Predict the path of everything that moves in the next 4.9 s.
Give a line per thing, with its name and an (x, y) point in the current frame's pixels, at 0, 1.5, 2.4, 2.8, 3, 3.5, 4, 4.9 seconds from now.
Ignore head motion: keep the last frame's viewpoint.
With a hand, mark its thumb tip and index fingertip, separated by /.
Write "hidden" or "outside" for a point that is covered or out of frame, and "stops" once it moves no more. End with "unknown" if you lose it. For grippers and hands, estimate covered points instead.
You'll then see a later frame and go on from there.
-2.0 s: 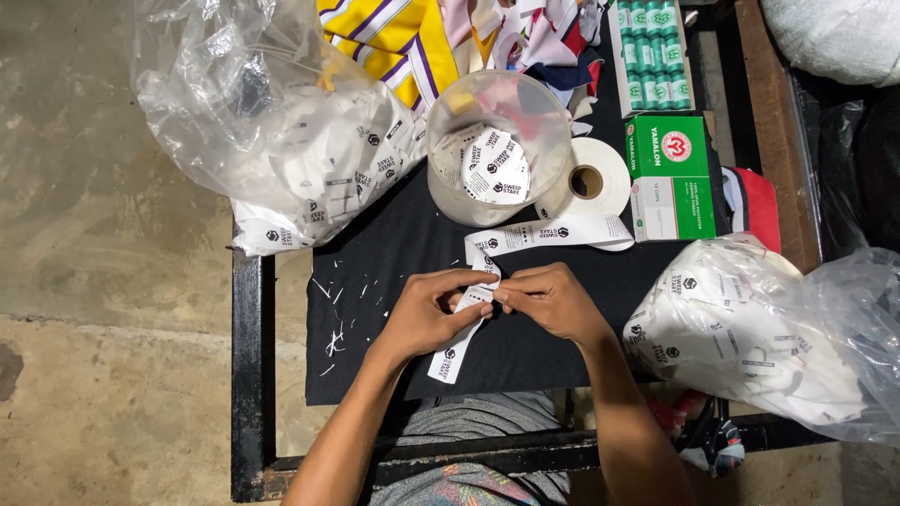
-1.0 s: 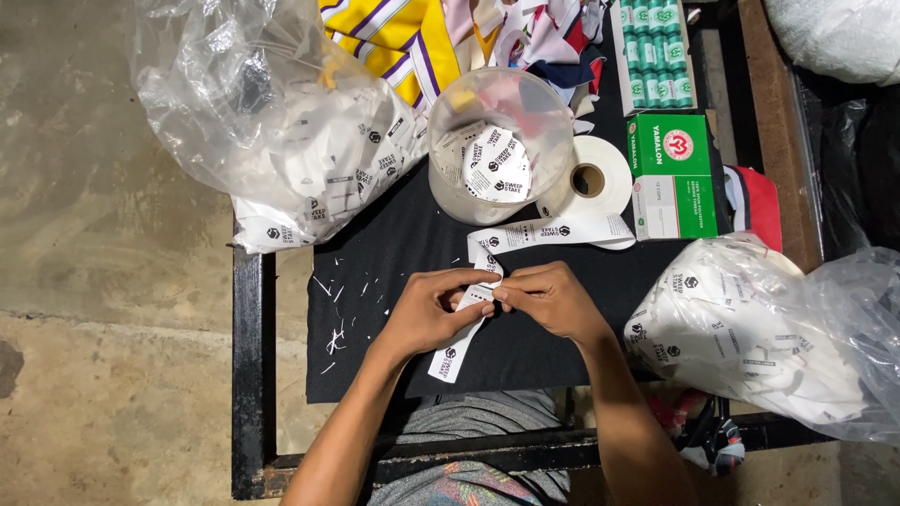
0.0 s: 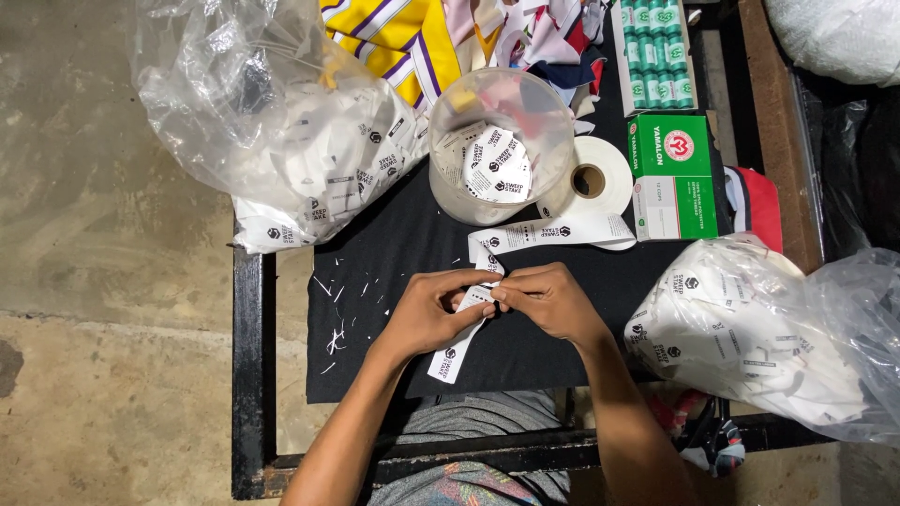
short white printed label piece: (457, 337) (457, 339) (461, 336) (440, 304) (440, 303) (455, 291) (463, 266) (480, 289)
red and green thread snips: hidden hidden hidden (525, 282) (516, 291) (500, 303) hidden hidden
left hand: (490, 309)/(499, 278) (490, 306)/(499, 278) (489, 308)/(494, 252) (461, 278)/(451, 231) (460, 274)/(452, 236) (464, 276)/(450, 236) (416, 238)/(412, 222) (462, 277)/(466, 257)
right hand: (499, 290)/(483, 293) (497, 288)/(484, 293) (504, 289)/(485, 286) (499, 286)/(489, 265) (489, 297)/(479, 275) (472, 306)/(472, 288) (489, 280)/(479, 266) (496, 294)/(483, 277)

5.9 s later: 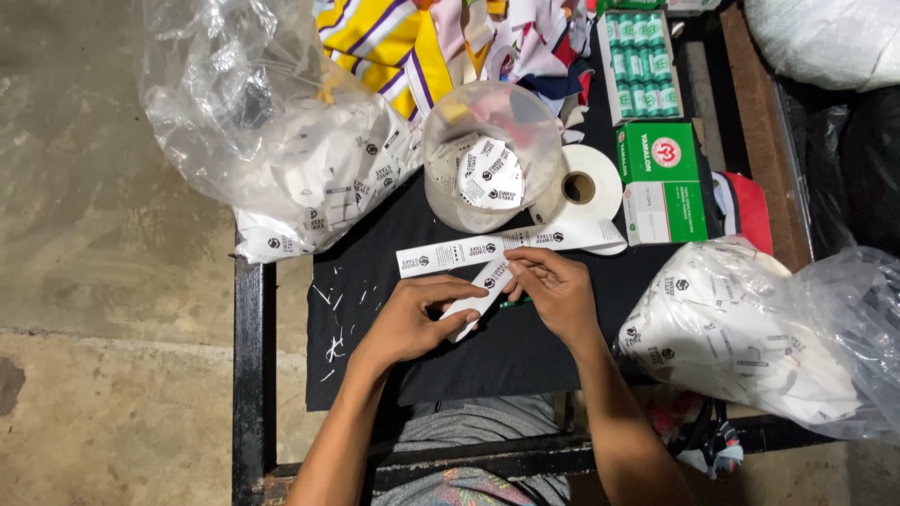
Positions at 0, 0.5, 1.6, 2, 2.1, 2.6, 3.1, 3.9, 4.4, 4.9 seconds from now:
short white printed label piece: (477, 298) (466, 265) (455, 317) (406, 294) (404, 299) (430, 303) (430, 298) (434, 306) stops
left hand: (475, 316)/(485, 296) (461, 293)/(463, 246) (472, 295)/(479, 289) (413, 254)/(428, 263) (412, 255)/(428, 263) (439, 276)/(451, 288) (451, 282)/(457, 291) (461, 287)/(466, 296) stops
right hand: (512, 269)/(506, 254) (508, 267)/(495, 262) (480, 305)/(476, 288) (491, 315)/(486, 295) (489, 310)/(486, 295) (487, 289)/(475, 273) (477, 293)/(465, 271) stops

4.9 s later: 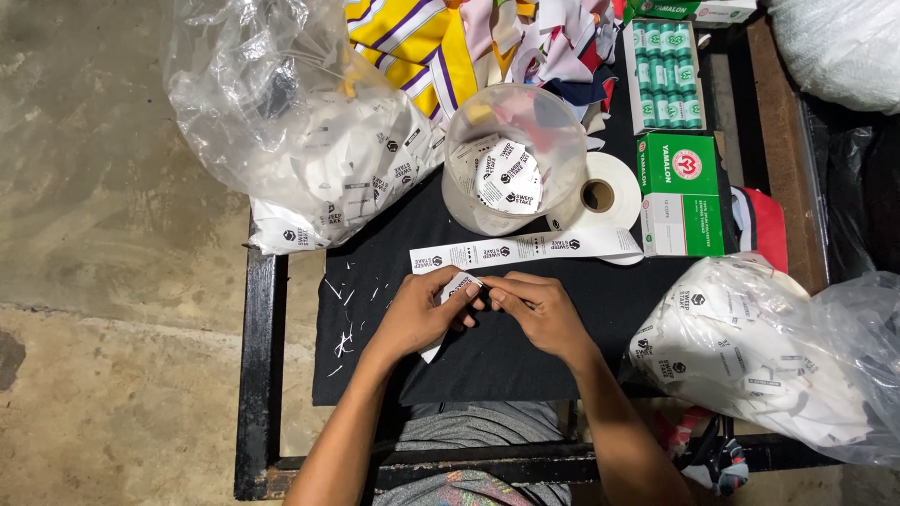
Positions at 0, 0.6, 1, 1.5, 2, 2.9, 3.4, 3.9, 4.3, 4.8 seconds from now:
short white printed label piece: (449, 309) (449, 309) (448, 310) (449, 310) (449, 313) (451, 324) (452, 324) (447, 329) stops

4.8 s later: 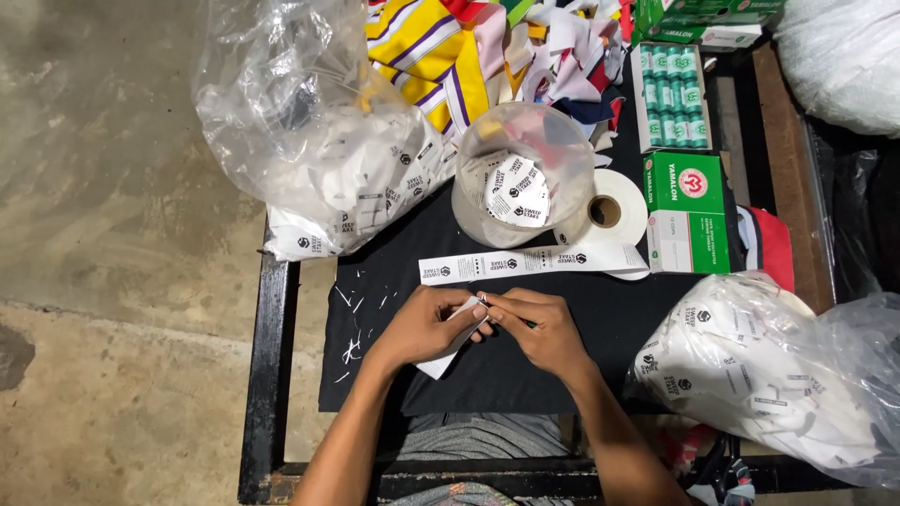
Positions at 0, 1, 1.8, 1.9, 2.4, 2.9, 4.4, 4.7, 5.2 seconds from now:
short white printed label piece: (451, 339) (452, 335) (452, 339) (451, 340) (450, 337) (454, 335) (424, 317) (368, 307) (356, 297)
left hand: (486, 310)/(489, 323) (487, 304)/(492, 314) (488, 309)/(493, 317) (486, 309)/(493, 319) (486, 307)/(495, 315) (487, 301)/(496, 307) (443, 278)/(452, 283) (373, 267)/(384, 275) (363, 262)/(371, 272)
right hand: (492, 309)/(477, 296) (498, 302)/(483, 285) (496, 305)/(484, 288) (497, 303)/(483, 288) (496, 302)/(482, 288) (507, 293)/(496, 273) (491, 306)/(485, 277) stops

